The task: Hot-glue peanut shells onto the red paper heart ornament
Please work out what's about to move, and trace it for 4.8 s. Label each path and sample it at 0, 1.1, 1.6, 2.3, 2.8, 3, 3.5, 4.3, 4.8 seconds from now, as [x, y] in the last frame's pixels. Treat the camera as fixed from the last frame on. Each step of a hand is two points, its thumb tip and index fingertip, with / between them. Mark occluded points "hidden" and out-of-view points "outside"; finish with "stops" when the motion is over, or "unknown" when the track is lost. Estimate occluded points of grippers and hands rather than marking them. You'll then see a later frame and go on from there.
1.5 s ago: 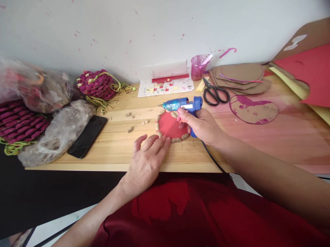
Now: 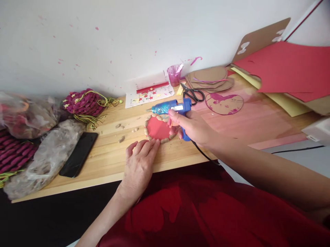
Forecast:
blue hot glue gun: [174, 108] [196, 141] stops
left hand: [149, 153]/[159, 141] [152, 152]/[165, 139] [155, 150]/[167, 140] [163, 141]/[164, 142] stops
right hand: [167, 109]/[170, 124] [190, 146]/[191, 150] [189, 145]/[192, 152] [187, 143]/[193, 153] [187, 143]/[193, 152] [187, 143]/[192, 152] [188, 143]/[195, 153] [187, 144]/[193, 152] [187, 144]/[192, 152]

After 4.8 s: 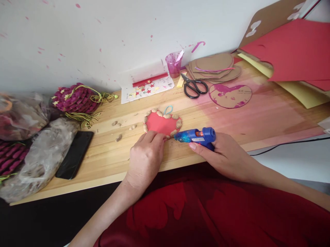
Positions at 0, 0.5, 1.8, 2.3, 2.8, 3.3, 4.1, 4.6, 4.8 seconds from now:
blue hot glue gun: [198, 137] [202, 134] [209, 131] [208, 130] [208, 131] [209, 120] [196, 116] [192, 113] [201, 112]
left hand: [162, 139]/[164, 140] [162, 140]/[165, 139] [154, 152]/[169, 137] [157, 151]/[167, 137] [156, 152]/[168, 137] [157, 152]/[168, 137] [137, 152]/[146, 138] [139, 147]/[143, 132] [139, 145]/[142, 130]
right hand: [190, 143]/[196, 151] [195, 140]/[205, 152] [198, 136]/[201, 147] [199, 136]/[201, 147] [198, 136]/[201, 147] [203, 118]/[198, 128] [190, 114]/[187, 121] [188, 111]/[184, 117] [197, 110]/[191, 119]

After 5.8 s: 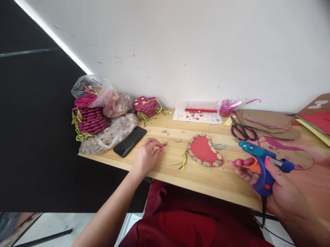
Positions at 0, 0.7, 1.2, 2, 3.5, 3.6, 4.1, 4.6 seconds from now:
blue hot glue gun: [262, 158] [259, 157] [244, 145] [236, 127] [239, 128] stops
pale peanut shell: [178, 141] [178, 141] [178, 141] [178, 141] [203, 140] [207, 143] [218, 149] [218, 149]
left hand: [162, 147]/[164, 148] [164, 144]/[165, 142] [181, 154]/[188, 150] [197, 168]/[202, 165] [202, 137]/[203, 140] [205, 139]/[207, 142] [215, 146]/[214, 149] [217, 146]/[218, 148]
right hand: [259, 154]/[249, 163] [258, 155]/[245, 163] [242, 141]/[233, 143] [234, 125]/[226, 130] [234, 123]/[230, 132] stops

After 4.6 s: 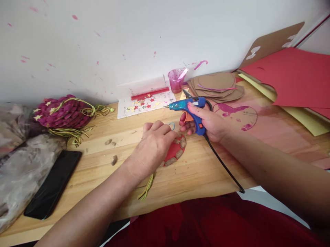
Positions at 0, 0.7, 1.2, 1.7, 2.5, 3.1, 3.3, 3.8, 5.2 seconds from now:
blue hot glue gun: [190, 108] [190, 108] [190, 108] [189, 107] [190, 108] [190, 107] [190, 107] [190, 108] [195, 120]
pale peanut shell: [177, 141] [174, 142] [174, 143] [174, 142] [174, 142] [176, 143] [176, 143] [175, 142] [152, 119]
left hand: [174, 138]/[176, 139] [167, 135]/[172, 137] [171, 138]/[174, 141] [169, 137]/[174, 139] [169, 136]/[172, 139] [174, 140]/[177, 143] [174, 141]/[177, 143] [173, 141]/[176, 143] [152, 118]/[154, 120]
right hand: [185, 103]/[184, 118] [186, 103]/[184, 119] [185, 103]/[184, 118] [185, 102]/[182, 116] [185, 103]/[183, 117] [183, 102]/[184, 117] [183, 102]/[184, 117] [183, 103]/[185, 118] [188, 127]/[186, 137]

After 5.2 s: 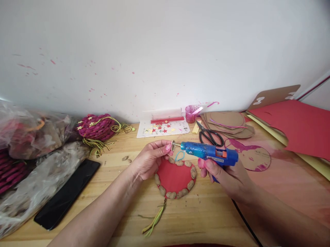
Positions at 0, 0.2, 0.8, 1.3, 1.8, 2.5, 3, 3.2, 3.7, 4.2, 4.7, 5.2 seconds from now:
blue hot glue gun: [210, 154] [210, 153] [210, 152] [211, 150] [211, 150] [208, 155] [207, 156] [207, 155] [208, 154] [205, 143] [200, 147] [199, 147]
pale peanut shell: [172, 146] [172, 146] [172, 146] [173, 146] [172, 145] [169, 142] [169, 142] [169, 142] [169, 142] [177, 152] hidden hidden
left hand: [174, 146]/[172, 147] [173, 146]/[172, 147] [173, 146]/[172, 147] [173, 146]/[172, 148] [173, 146]/[171, 146] [171, 143]/[168, 145] [170, 143]/[167, 145] [170, 143]/[167, 145] [170, 144]/[167, 146] [179, 154]/[176, 153] [184, 172]/[190, 171] [185, 175]/[190, 173]
right hand: [204, 160]/[201, 168] [204, 159]/[203, 169] [203, 158]/[202, 169] [204, 156]/[204, 169] [204, 157]/[204, 169] [202, 161]/[202, 171] [200, 162]/[203, 173] [201, 162]/[203, 174] [201, 159]/[203, 171] [199, 147]/[199, 157] [194, 150]/[194, 158] [191, 149]/[193, 158]

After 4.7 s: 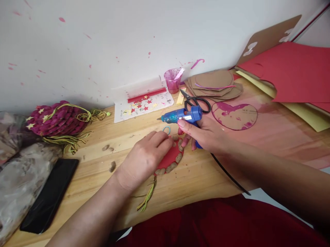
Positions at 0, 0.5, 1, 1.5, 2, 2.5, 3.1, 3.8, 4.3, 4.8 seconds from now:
left hand: [169, 148]/[176, 145] [171, 150]/[177, 147] [172, 150]/[177, 145] [168, 144]/[175, 142] [170, 142]/[175, 143] [170, 142]/[175, 144] [170, 141]/[175, 146] [169, 140]/[173, 144] [172, 140]/[175, 143] [101, 160]/[105, 156]
right hand: [176, 122]/[179, 131] [174, 122]/[178, 131] [174, 121]/[179, 132] [171, 122]/[178, 132] [173, 121]/[178, 132] [173, 122]/[178, 132] [174, 122]/[177, 131] [173, 120]/[178, 132] [173, 118]/[180, 130] [175, 117]/[181, 122]

